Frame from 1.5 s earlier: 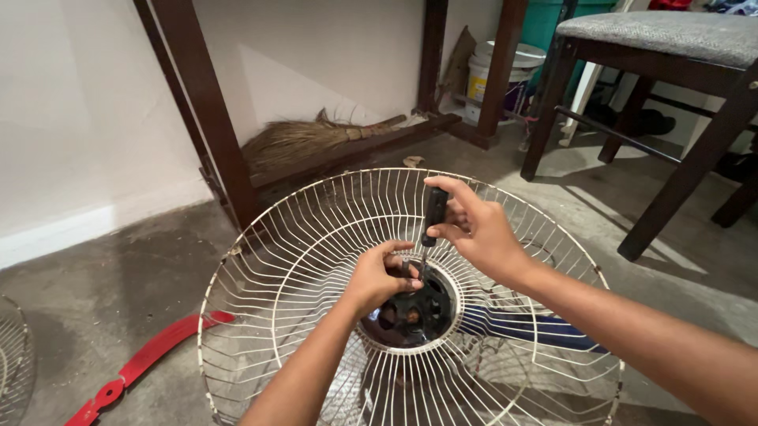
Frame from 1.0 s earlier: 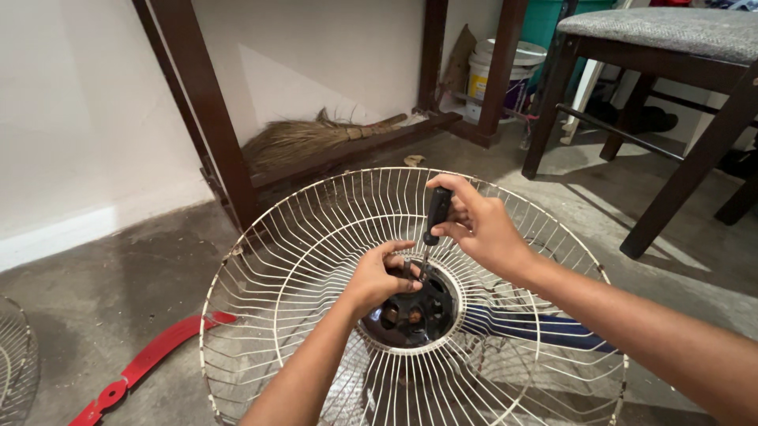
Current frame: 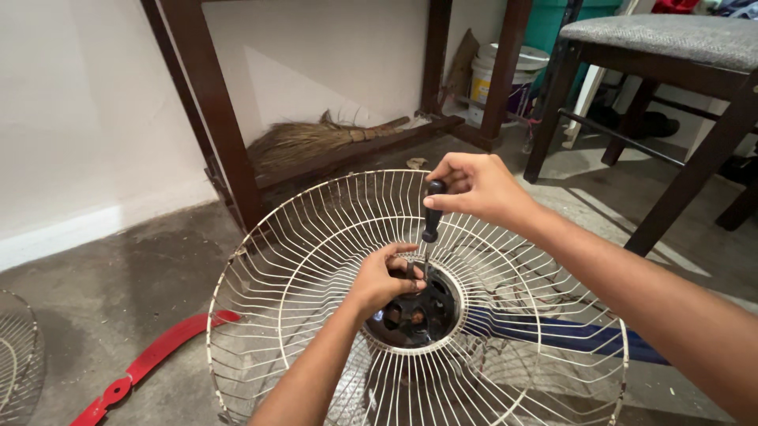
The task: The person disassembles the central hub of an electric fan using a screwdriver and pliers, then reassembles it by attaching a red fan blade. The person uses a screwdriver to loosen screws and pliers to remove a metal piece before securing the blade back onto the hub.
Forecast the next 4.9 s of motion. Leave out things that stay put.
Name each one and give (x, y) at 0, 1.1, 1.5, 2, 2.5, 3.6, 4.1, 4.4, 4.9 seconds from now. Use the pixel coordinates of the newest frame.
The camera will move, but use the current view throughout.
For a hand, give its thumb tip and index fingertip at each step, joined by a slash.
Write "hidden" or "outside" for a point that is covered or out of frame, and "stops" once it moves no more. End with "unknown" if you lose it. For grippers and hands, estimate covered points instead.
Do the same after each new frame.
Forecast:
black-handled screwdriver: (430, 230) (437, 238) (432, 239) (425, 238) (426, 236) (424, 241) stops
left hand: (419, 290)/(418, 248) (424, 293)/(419, 253) (422, 299)/(416, 252) (416, 304)/(414, 251) (417, 306)/(412, 251) (419, 308)/(416, 252) (416, 309)/(413, 256) stops
right hand: (429, 202)/(432, 185) (434, 208)/(430, 190) (425, 217)/(447, 202) (425, 205)/(416, 192) (423, 205)/(427, 196) (411, 212)/(426, 202) (427, 200)/(422, 197) (445, 210)/(416, 196) (416, 205)/(437, 209)

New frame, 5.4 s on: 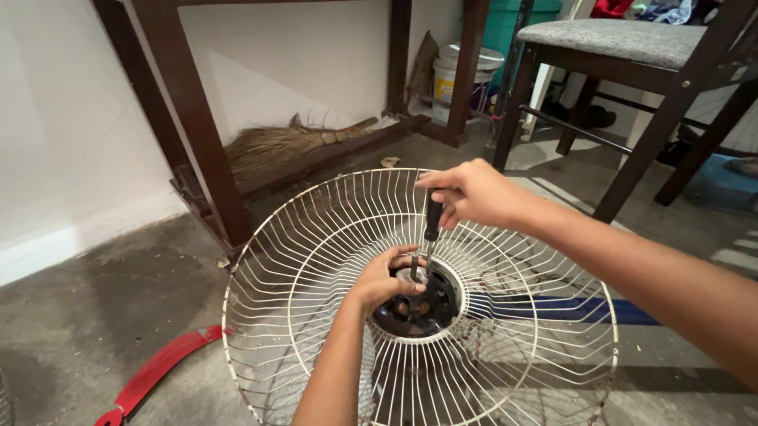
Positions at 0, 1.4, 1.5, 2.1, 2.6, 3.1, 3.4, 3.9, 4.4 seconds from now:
right hand: (429, 198)/(412, 187) (426, 189)/(432, 193) (438, 197)/(425, 185) (415, 196)/(432, 197) (442, 201)/(422, 189) (422, 192)/(454, 200) (422, 212)/(406, 197) (427, 206)/(429, 198) (446, 217)/(439, 211)

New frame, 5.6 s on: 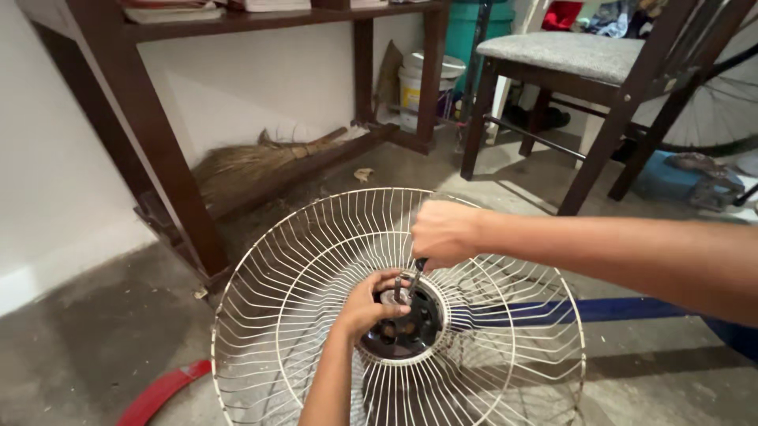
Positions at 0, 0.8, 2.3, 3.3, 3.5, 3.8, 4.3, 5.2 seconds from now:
black-handled screwdriver: (420, 263) (423, 261) (411, 268) (293, 232) (262, 223) (91, 382) outside (365, 222)
left hand: (406, 313)/(400, 271) (402, 312)/(397, 272) (401, 314)/(397, 275) (364, 309)/(350, 254) (267, 270)/(251, 239) (111, 368)/(94, 359) outside (219, 306)/(235, 285)
right hand: (432, 273)/(435, 252) (430, 275)/(424, 261) (425, 279)/(420, 262) (397, 244)/(425, 235) (252, 232)/(287, 230) (110, 401)/(131, 377) outside (373, 236)/(381, 228)

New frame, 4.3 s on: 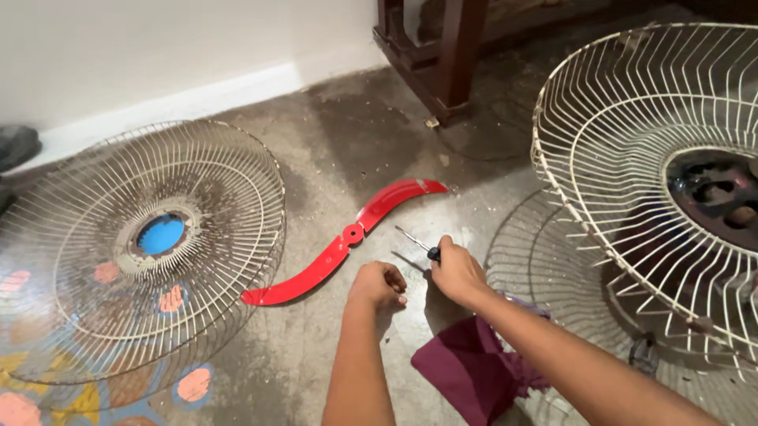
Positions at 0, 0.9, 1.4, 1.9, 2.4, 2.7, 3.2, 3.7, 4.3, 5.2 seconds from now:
black-handled screwdriver: (430, 251) outside outside outside outside outside outside outside outside outside
left hand: (401, 305)/(401, 289) (622, 98)/(664, 75) outside/(751, 131) (695, 130)/(679, 118) (676, 152)/(664, 148) (680, 155)/(667, 149) (675, 158)/(664, 153) (658, 163)/(656, 147) (654, 159)/(650, 150) (665, 158)/(657, 147)
right hand: (435, 264)/(444, 253) outside outside outside outside outside outside outside outside outside

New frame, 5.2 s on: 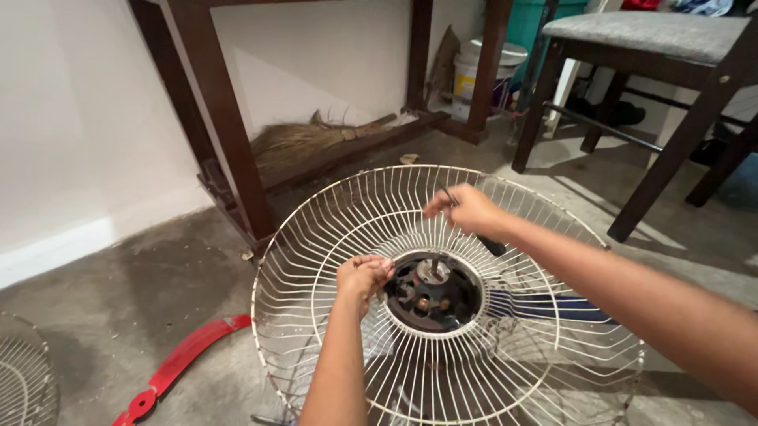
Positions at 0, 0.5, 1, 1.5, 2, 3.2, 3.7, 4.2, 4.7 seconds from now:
black-handled screwdriver: (476, 227) (447, 260) (443, 260) (439, 259) (439, 254) (238, 394) (257, 404) stops
red-handled pliers: hidden hidden hidden hidden hidden outside outside outside (509, 211)
left hand: (386, 267)/(381, 259) (387, 268)/(382, 260) (388, 267)/(384, 260) (388, 271)/(383, 260) (389, 270)/(383, 260) (186, 394)/(181, 389) (204, 383)/(198, 374) (22, 260)/(2, 232) (381, 250)/(386, 258)
right hand: (446, 218)/(423, 211) (437, 298)/(428, 256) (448, 306)/(421, 261) (446, 303)/(418, 267) (446, 301)/(415, 258) (239, 414)/(233, 384) outside outside (484, 215)/(485, 210)

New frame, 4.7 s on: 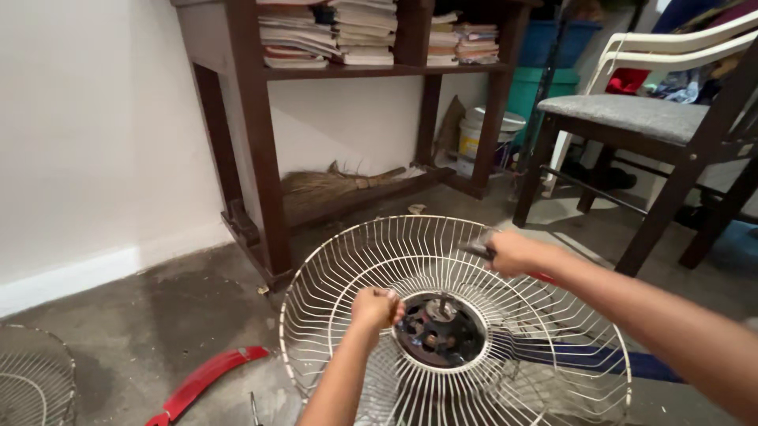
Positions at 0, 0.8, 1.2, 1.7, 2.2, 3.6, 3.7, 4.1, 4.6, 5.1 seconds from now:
red-handled pliers: (512, 260) (480, 265) (487, 266) (485, 267) (475, 264) (488, 270) (498, 272) (550, 316) stops
small metal screw: hidden hidden hidden hidden hidden hidden hidden hidden (448, 262) (463, 280)
left hand: (394, 290)/(398, 298) (400, 303)/(398, 306) (401, 300)/(398, 307) (402, 302)/(399, 307) (404, 302)/(400, 307) (407, 300)/(402, 306) (405, 301)/(399, 307) (412, 275)/(409, 288) (443, 265)/(447, 271) (462, 352)/(435, 300)
right hand: (489, 263)/(490, 259) (470, 277)/(443, 275) (478, 280)/(450, 280) (473, 279)/(446, 276) (466, 279)/(441, 280) (474, 274)/(462, 267) (494, 279)/(490, 272) (463, 266)/(457, 253) (459, 260)/(451, 249) (467, 285)/(462, 276)

